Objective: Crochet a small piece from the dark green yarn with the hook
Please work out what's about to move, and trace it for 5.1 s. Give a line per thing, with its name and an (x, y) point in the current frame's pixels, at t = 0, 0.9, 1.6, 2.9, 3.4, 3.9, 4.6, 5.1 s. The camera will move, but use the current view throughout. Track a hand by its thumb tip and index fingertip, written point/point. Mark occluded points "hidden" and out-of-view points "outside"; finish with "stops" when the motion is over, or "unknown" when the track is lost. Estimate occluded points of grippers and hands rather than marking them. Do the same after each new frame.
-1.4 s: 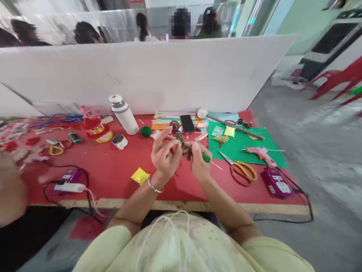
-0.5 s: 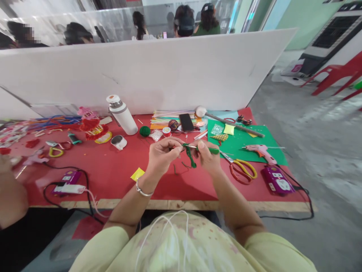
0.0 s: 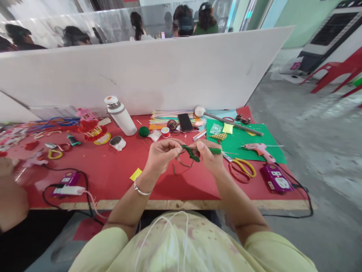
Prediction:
green-handled crochet hook: (210, 150) (209, 148) (208, 152) (208, 144) (205, 148) (204, 154) (204, 153) (201, 155)
dark green crocheted piece: (191, 153) (191, 152) (189, 153) (187, 145) (182, 147) (182, 145) (182, 142) (181, 146)
left hand: (183, 149)/(181, 150) (184, 147)/(183, 142) (183, 144)/(183, 147) (175, 142)/(174, 148) (183, 141)/(182, 132) (183, 143)/(181, 139) (178, 140)/(175, 143) (178, 141)/(180, 141)
right hand: (197, 141)/(190, 150) (200, 137)/(191, 146) (201, 143)/(190, 146) (199, 132)/(194, 145) (199, 134)/(191, 147) (198, 144)/(187, 151) (197, 142)/(187, 147) (194, 146)/(183, 151)

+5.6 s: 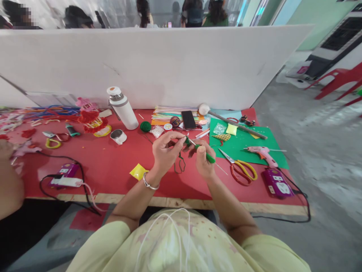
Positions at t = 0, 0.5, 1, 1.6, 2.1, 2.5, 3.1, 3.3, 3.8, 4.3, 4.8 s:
green-handled crochet hook: (208, 156) (209, 157) (207, 158) (202, 158) (198, 158) (198, 158) (201, 159) (200, 159) (206, 157) (209, 157) (212, 155)
right hand: (201, 146)/(189, 149) (199, 144)/(192, 141) (192, 147)/(190, 143) (186, 149)/(188, 144) (183, 149)/(187, 141) (183, 150)/(187, 142) (185, 151)/(188, 144) (186, 151)/(188, 144) (189, 151)/(189, 145) (193, 150)/(189, 147) (196, 149)/(191, 147)

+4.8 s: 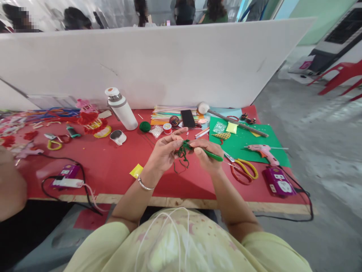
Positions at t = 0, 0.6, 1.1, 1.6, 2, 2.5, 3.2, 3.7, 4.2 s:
green-handled crochet hook: (210, 155) (208, 155) (206, 157) (201, 158) (207, 154) (212, 152) (212, 153) (213, 153) (201, 158)
dark green crocheted piece: (184, 149) (184, 150) (189, 147) (183, 149) (186, 146) (188, 142) (189, 143) (189, 142) (179, 152)
left hand: (184, 141)/(181, 145) (187, 144)/(185, 146) (189, 145)/(187, 145) (185, 141)/(184, 143) (183, 140)/(186, 140) (167, 130)/(172, 132) (154, 122)/(172, 117) (152, 122)/(169, 125) (141, 132)/(151, 111)
right hand: (194, 149)/(189, 146) (189, 153)/(187, 149) (189, 150)/(196, 145) (189, 152)/(190, 152) (195, 144)/(189, 152) (202, 141)/(194, 149) (203, 141)/(195, 149) (204, 139)/(197, 148) (192, 149)/(186, 157)

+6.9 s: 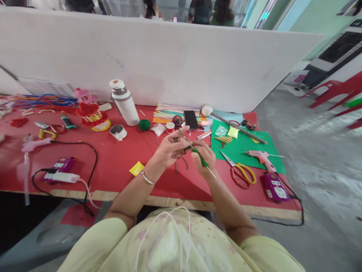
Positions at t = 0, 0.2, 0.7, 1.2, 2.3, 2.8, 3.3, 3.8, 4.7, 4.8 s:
green-handled crochet hook: (202, 159) (202, 160) (203, 160) (209, 162) (225, 161) (202, 153) (201, 152) (207, 149) stops
dark green crocheted piece: (187, 147) (187, 146) (183, 156) (186, 158) (189, 154) (186, 144) stops
left hand: (189, 143)/(189, 128) (187, 143)/(189, 129) (185, 149)/(191, 137) (186, 150)/(193, 141) (190, 146)/(189, 142) (189, 139)/(187, 136) (185, 137)/(184, 137) (183, 134)/(183, 131) (185, 137)/(185, 137) (185, 138)/(186, 138)
right hand: (193, 154)/(188, 151) (192, 156)/(188, 149) (192, 162)/(192, 155) (197, 163)/(196, 157) (210, 155)/(200, 152) (193, 143)/(190, 140) (194, 141)/(188, 140) (202, 146)/(192, 142) (192, 141)/(187, 147) (192, 140)/(185, 147)

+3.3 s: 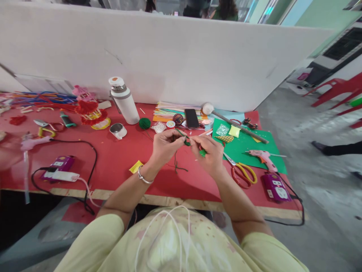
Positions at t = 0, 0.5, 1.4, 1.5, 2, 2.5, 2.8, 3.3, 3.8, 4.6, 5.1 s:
green-handled crochet hook: (203, 153) (209, 150) (205, 151) (206, 149) (199, 157) (198, 156) (206, 155) (202, 149) (213, 136) (204, 133) (208, 130)
dark green crocheted piece: (186, 142) (185, 139) (187, 140) (187, 141) (184, 148) (185, 154) (187, 146) (187, 143) (190, 132) (189, 126) (183, 130)
left hand: (186, 137)/(185, 136) (185, 134)/(184, 131) (186, 137)/(186, 136) (186, 138)/(187, 137) (186, 136)/(185, 136) (186, 135)/(181, 138) (187, 135)/(181, 140) (183, 125)/(183, 126) (190, 121)/(189, 114) (191, 121)/(186, 109) (188, 124)/(188, 113)
right hand: (196, 141)/(189, 140) (204, 147)/(194, 142) (194, 141)/(188, 147) (193, 140)/(187, 147) (188, 147)/(184, 149) (187, 147)/(186, 153) (194, 141)/(189, 154) (193, 135)/(186, 145) (202, 119)/(195, 133) (194, 119)/(190, 130) (201, 118)/(192, 129)

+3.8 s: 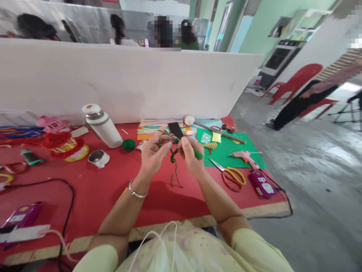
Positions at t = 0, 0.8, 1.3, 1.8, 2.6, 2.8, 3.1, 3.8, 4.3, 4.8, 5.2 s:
green-handled crochet hook: (195, 153) (187, 150) (191, 146) (187, 149) (185, 152) (186, 151) (186, 151) (186, 152) (186, 148) (189, 148) (194, 150)
dark green crocheted piece: (174, 153) (172, 145) (167, 150) (171, 145) (172, 145) (171, 145) (171, 147) (171, 147) (168, 149) (168, 157) (165, 159)
left hand: (171, 142)/(170, 134) (173, 141)/(167, 129) (171, 144)/(169, 132) (172, 141)/(168, 129) (172, 141)/(168, 131) (172, 142)/(169, 133) (172, 140)/(165, 127) (173, 140)/(165, 128) (168, 142)/(169, 133) (167, 146)/(171, 137) (165, 148)/(172, 138)
right hand: (182, 139)/(178, 151) (176, 139)/(174, 149) (181, 136)/(176, 146) (178, 137)/(175, 146) (176, 139)/(172, 148) (177, 138)/(172, 147) (180, 138)/(174, 147) (181, 140)/(173, 147) (183, 143)/(172, 148) (184, 151)/(173, 151) (179, 148)/(175, 152)

